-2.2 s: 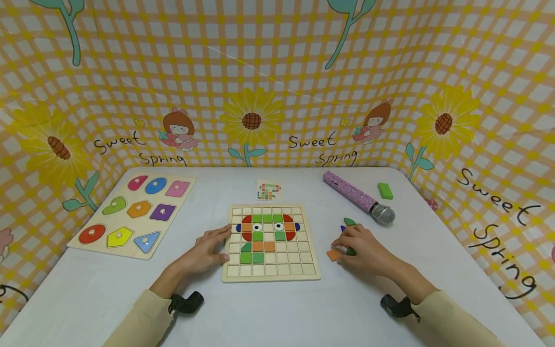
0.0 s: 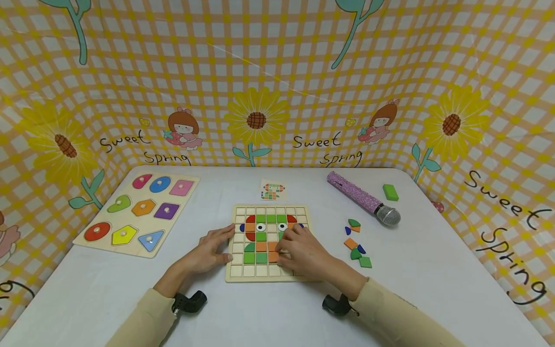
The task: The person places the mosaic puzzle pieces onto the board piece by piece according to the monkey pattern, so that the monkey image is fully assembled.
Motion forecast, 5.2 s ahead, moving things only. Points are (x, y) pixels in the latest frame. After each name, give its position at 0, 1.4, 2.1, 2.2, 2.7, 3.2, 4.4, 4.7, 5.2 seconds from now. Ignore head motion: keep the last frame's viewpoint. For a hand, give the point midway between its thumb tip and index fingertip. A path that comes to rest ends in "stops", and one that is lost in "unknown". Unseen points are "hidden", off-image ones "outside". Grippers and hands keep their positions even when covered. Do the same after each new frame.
green quarter-circle tile: (354, 223) (354, 223) (353, 222) (353, 222) (351, 224) (319, 237) (285, 257) stops
right hand: (292, 255) (355, 223) (364, 223) (364, 223) (362, 225) (330, 237) (296, 257) (297, 257) (316, 247)

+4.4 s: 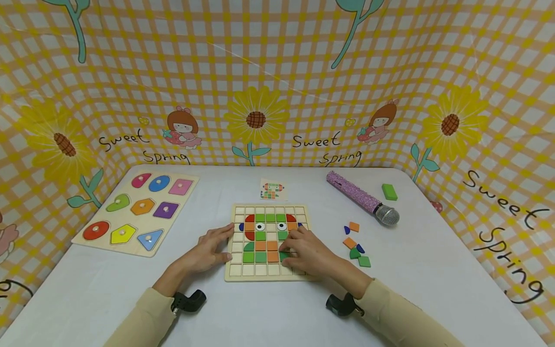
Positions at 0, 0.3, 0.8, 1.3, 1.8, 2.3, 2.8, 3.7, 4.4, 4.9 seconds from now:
orange square tile: (349, 243) (349, 243) (349, 243) (349, 243) (350, 243) (349, 243) (318, 245) (251, 268) stops
right hand: (295, 256) (296, 256) (316, 246) (350, 240) (363, 242) (364, 243) (333, 244) (269, 266) (266, 267) (301, 258)

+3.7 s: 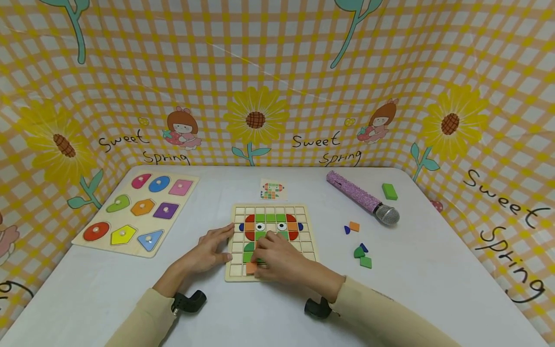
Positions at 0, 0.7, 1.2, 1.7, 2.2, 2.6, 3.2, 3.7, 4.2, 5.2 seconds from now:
green square tile: (366, 262) (366, 262) (366, 262) (366, 261) (365, 261) (366, 262) (342, 265) (287, 266) (265, 269) (261, 268)
right hand: (269, 267) (266, 268) (301, 258) (359, 256) (379, 260) (381, 262) (359, 265) (306, 265) (284, 267) (283, 265)

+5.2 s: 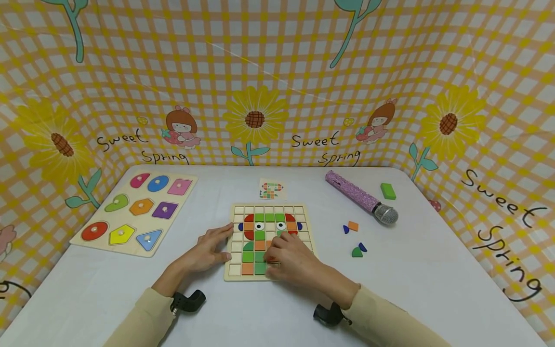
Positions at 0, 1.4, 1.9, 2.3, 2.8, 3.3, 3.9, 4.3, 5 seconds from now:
orange square tile: (353, 226) (354, 225) (354, 226) (346, 226) (311, 244) (280, 264) (273, 268) stops
right hand: (282, 264) (370, 226) (370, 227) (363, 227) (329, 243) (298, 262) (292, 265) (295, 264) (354, 257)

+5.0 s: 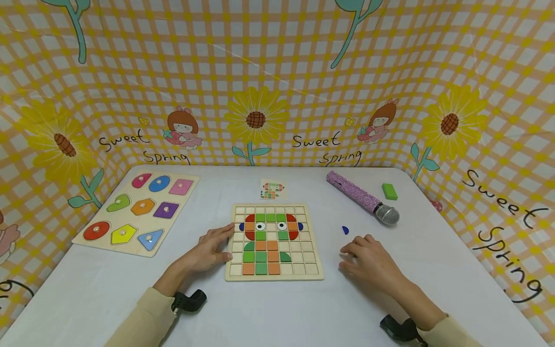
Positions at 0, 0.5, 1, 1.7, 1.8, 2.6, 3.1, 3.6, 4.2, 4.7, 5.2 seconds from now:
green quarter-circle tile: (358, 253) (358, 253) (353, 248) (342, 250) (342, 250) (280, 260) (241, 270) (236, 268) stops
right hand: (355, 258) (374, 259) (371, 255) (356, 253) (356, 253) (297, 260) (259, 270) (254, 269) (263, 264) (319, 240) (358, 230)

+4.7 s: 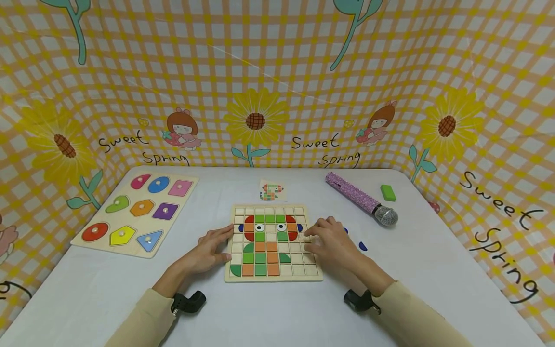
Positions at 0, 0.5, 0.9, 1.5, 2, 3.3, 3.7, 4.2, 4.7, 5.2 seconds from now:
dark blue semicircle tile: (346, 230) (345, 231) (345, 231) (345, 230) (321, 234) (238, 255) (236, 257) stops
right hand: (319, 241) (357, 231) (359, 229) (358, 230) (334, 235) (251, 254) (251, 256) (253, 261) (257, 259) (316, 245)

